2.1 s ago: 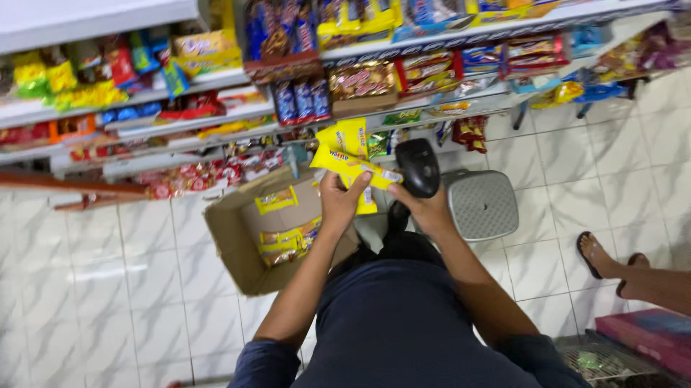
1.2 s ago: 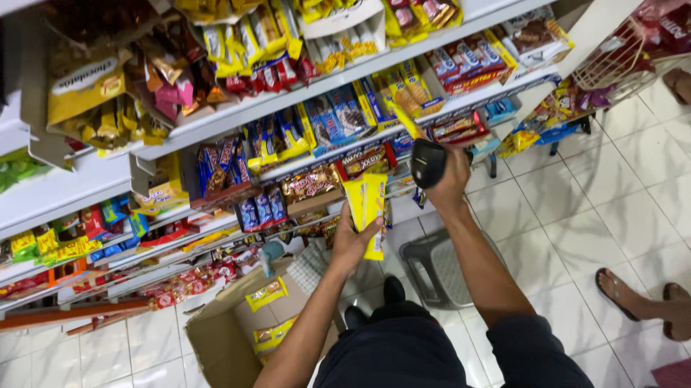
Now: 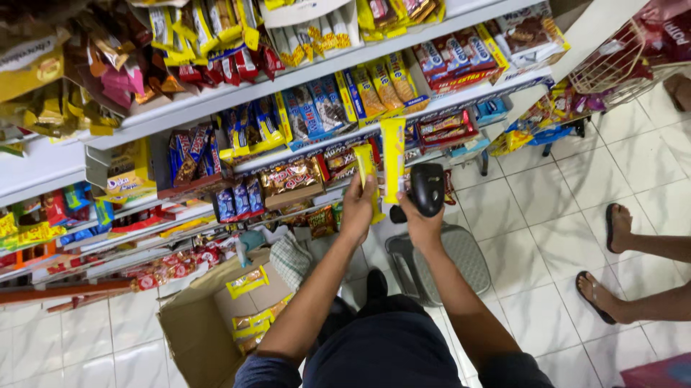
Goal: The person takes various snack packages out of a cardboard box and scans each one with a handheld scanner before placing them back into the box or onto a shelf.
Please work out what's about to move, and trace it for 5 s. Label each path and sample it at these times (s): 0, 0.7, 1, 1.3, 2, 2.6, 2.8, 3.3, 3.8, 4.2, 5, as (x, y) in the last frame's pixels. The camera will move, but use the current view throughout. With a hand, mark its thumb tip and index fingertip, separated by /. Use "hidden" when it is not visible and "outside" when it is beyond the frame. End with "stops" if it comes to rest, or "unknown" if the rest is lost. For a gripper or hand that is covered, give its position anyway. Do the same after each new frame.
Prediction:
black handheld barcode scanner: (425, 190) (443, 123) (440, 125) (436, 125) (325, 247) (286, 295) (290, 294) (296, 289) (294, 287) (310, 303) (387, 307)
yellow waffle snack packet: (393, 158) (402, 103) (406, 94) stops
yellow waffle snack packet: (368, 178) (379, 102) (388, 97) (392, 93) (367, 115) stops
yellow waffle snack packet: hidden hidden hidden hidden hidden (285, 287) (285, 287) (285, 287) (282, 275) (275, 274) (359, 274)
yellow waffle snack packet: hidden hidden hidden hidden hidden hidden hidden hidden (269, 312) (288, 312) (367, 290)
left hand: (372, 179)/(375, 170) (398, 122)/(383, 107) (395, 125)/(392, 108) (398, 117)/(396, 100) (293, 252)/(297, 248) (276, 311)/(273, 304) (290, 304)/(285, 290) (303, 297)/(300, 289) (277, 295)/(275, 289) (283, 299)/(282, 294) (355, 306)/(360, 293)
right hand: (400, 194)/(408, 185) (417, 130)/(423, 125) (415, 130)/(424, 119) (414, 129)/(423, 122) (312, 258)/(314, 248) (278, 306)/(285, 306) (283, 303)/(289, 304) (287, 294)/(293, 293) (284, 297)/(289, 294) (291, 314)/(298, 308) (357, 306)/(364, 298)

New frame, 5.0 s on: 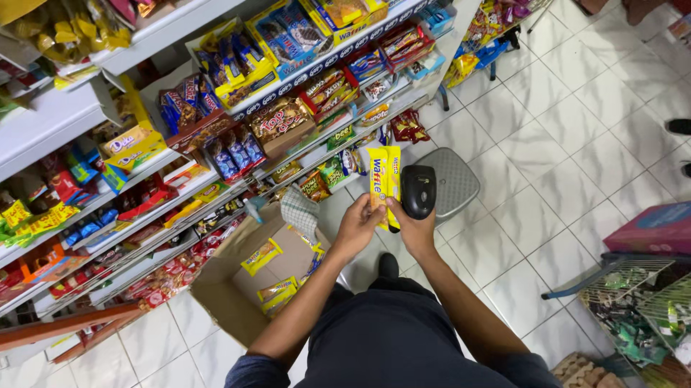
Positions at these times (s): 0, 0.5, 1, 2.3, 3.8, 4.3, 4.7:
black handheld barcode scanner: (418, 192) (415, 181) (391, 176) (250, 229) (243, 211) (249, 250) (248, 239)
yellow waffle snack packet: (378, 180) (382, 169) (359, 174) (216, 275) (225, 272) (206, 292) (203, 282)
yellow waffle snack packet: (392, 186) (374, 176) (342, 183) (206, 291) (226, 285) (211, 306) (209, 298)
left hand: (384, 209)/(385, 198) (388, 193)/(383, 180) (353, 188)/(355, 180) (220, 275)/(215, 270) (234, 263)/(225, 260) (216, 283)/(209, 281) (214, 278)/(208, 274)
right hand: (388, 201)/(392, 194) (391, 194)/(395, 184) (373, 192)/(376, 184) (248, 256)/(242, 239) (239, 239)/(231, 220) (252, 272)/(250, 266) (249, 265)/(242, 254)

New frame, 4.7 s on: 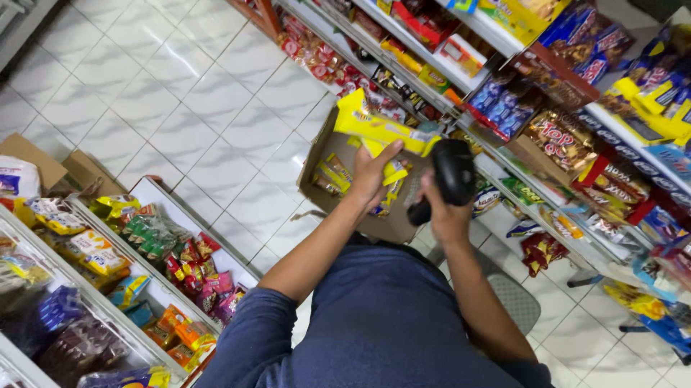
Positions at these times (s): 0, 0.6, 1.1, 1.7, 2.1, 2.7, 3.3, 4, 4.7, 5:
black handheld barcode scanner: (452, 172) (477, 178) (458, 167) (456, 166) (431, 177) (430, 176) (455, 192) (438, 188) (454, 182) (430, 190)
white checkered cloth: (431, 180) (431, 180) (431, 180) (431, 180) (431, 180) (439, 164) (437, 176) (435, 139) (430, 162) (439, 151)
yellow waffle snack packet: (384, 133) (423, 142) (399, 137) (392, 128) (392, 120) (383, 177) (389, 165) (421, 133) (416, 131) (426, 119)
yellow waffle snack packet: (373, 145) (380, 149) (380, 143) (378, 142) (377, 133) (372, 172) (376, 162) (395, 136) (409, 132) (419, 118)
left hand: (398, 147)/(394, 135) (388, 151)/(394, 146) (389, 150)/(400, 137) (398, 149)/(396, 135) (399, 141)/(395, 127) (383, 185)/(386, 172) (384, 177)/(385, 157) (412, 158)/(409, 137) (417, 151)/(422, 143) (414, 146)/(425, 141)
right hand: (423, 181)/(431, 168) (441, 176)/(465, 164) (432, 170)/(445, 159) (428, 171)/(433, 167) (408, 184)/(411, 179) (417, 186)/(424, 179) (437, 201)/(443, 196) (416, 187)/(432, 165) (427, 182)/(441, 178) (411, 186)/(438, 165)

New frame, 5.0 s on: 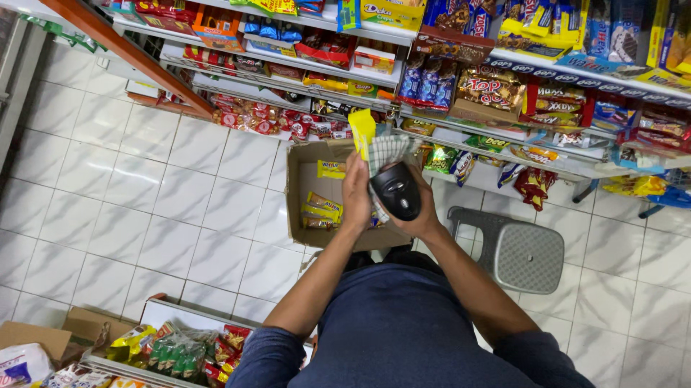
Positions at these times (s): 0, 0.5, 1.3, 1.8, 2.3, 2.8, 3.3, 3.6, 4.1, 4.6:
black handheld barcode scanner: (395, 192) (415, 173) (434, 188) (460, 199) (560, 221) (619, 220) (650, 194) outside outside outside
white checkered cloth: (387, 156) (387, 175) (403, 202) (431, 208) (512, 245) (567, 231) (594, 205) (659, 168) outside (684, 156)
yellow waffle snack packet: (364, 134) (365, 153) (399, 177) (452, 173) (587, 171) outside outside outside outside outside
yellow waffle snack packet: (357, 136) (350, 163) (380, 177) (418, 174) (505, 161) (629, 147) outside (680, 103) (686, 106) outside
left hand: (365, 161)/(372, 151) (349, 166)/(351, 151) (398, 184)/(396, 168) (430, 193)/(428, 169) (523, 175)/(516, 160) (643, 174)/(630, 152) outside (687, 113)/(659, 117) (676, 118)/(679, 84) outside
right hand: (379, 196)/(391, 169) (389, 184)/(400, 166) (411, 203)/(419, 189) (442, 210)/(447, 198) (532, 233)/(533, 217) (585, 228)/(597, 212) (616, 200)/(628, 186) (681, 165)/outside outside outside

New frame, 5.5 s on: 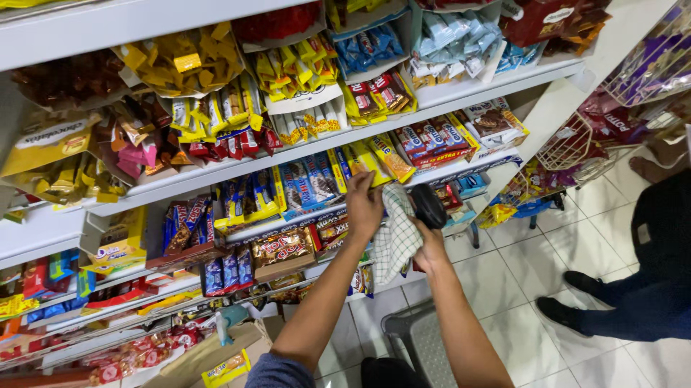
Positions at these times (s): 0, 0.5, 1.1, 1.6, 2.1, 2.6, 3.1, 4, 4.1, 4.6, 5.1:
black handheld barcode scanner: (428, 206) (421, 207) (309, 322) (260, 347) (211, 360) (206, 355) (250, 364) (247, 358) (238, 363) (249, 369) (284, 365)
white checkered cloth: (396, 234) (398, 241) (313, 358) outside outside outside (163, 386) stops
yellow waffle snack packet: (367, 164) (346, 167) stops
bunch of yellow waffle packets: outside outside outside outside outside outside outside outside outside outside (236, 387)
open cardboard box: (221, 364) (221, 364) (221, 364) (221, 364) (221, 364) (221, 364) (240, 354) (225, 360) stops
left hand: (379, 189)/(373, 173) (367, 212)/(362, 195) (301, 366)/(284, 345) outside outside outside outside outside outside/(229, 383) (270, 386)/(248, 386) (283, 371)/(290, 371)
right hand: (410, 221)/(406, 211) (409, 222)/(400, 213) (308, 339)/(305, 327) (253, 371)/(259, 362) (205, 384)/(218, 371) (210, 376)/(216, 364) (246, 382)/(253, 376) (241, 373)/(249, 370) (235, 375)/(241, 371) (265, 338)/(275, 339) (261, 387)/(250, 369)

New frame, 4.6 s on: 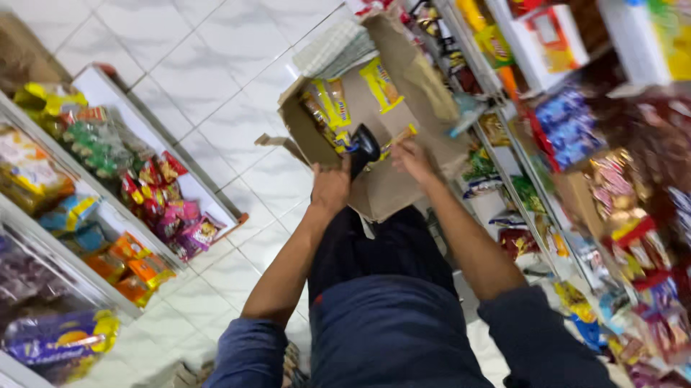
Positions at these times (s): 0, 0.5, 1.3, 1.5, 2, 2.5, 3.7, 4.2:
black handheld barcode scanner: (363, 147) (359, 155) (370, 146) (373, 147) (384, 167) (441, 224) (527, 338) (534, 369)
bunch of yellow waffle packets: (329, 105) (326, 101) (363, 87) (381, 84) (426, 182) (457, 323) outside outside
left hand: (351, 181)/(345, 152) (355, 160)/(354, 163) (363, 159)/(361, 154) (366, 170)/(360, 149) (384, 189)/(390, 174) (423, 246)/(430, 239) (495, 357)/(504, 338) (503, 378)/(511, 364)
right hand: (394, 143)/(389, 147) (326, 116)/(339, 93) (364, 116)/(363, 88) (371, 122)/(375, 87) (400, 178)/(425, 148) (431, 264)/(476, 246) (485, 365)/(522, 360) outside/(524, 382)

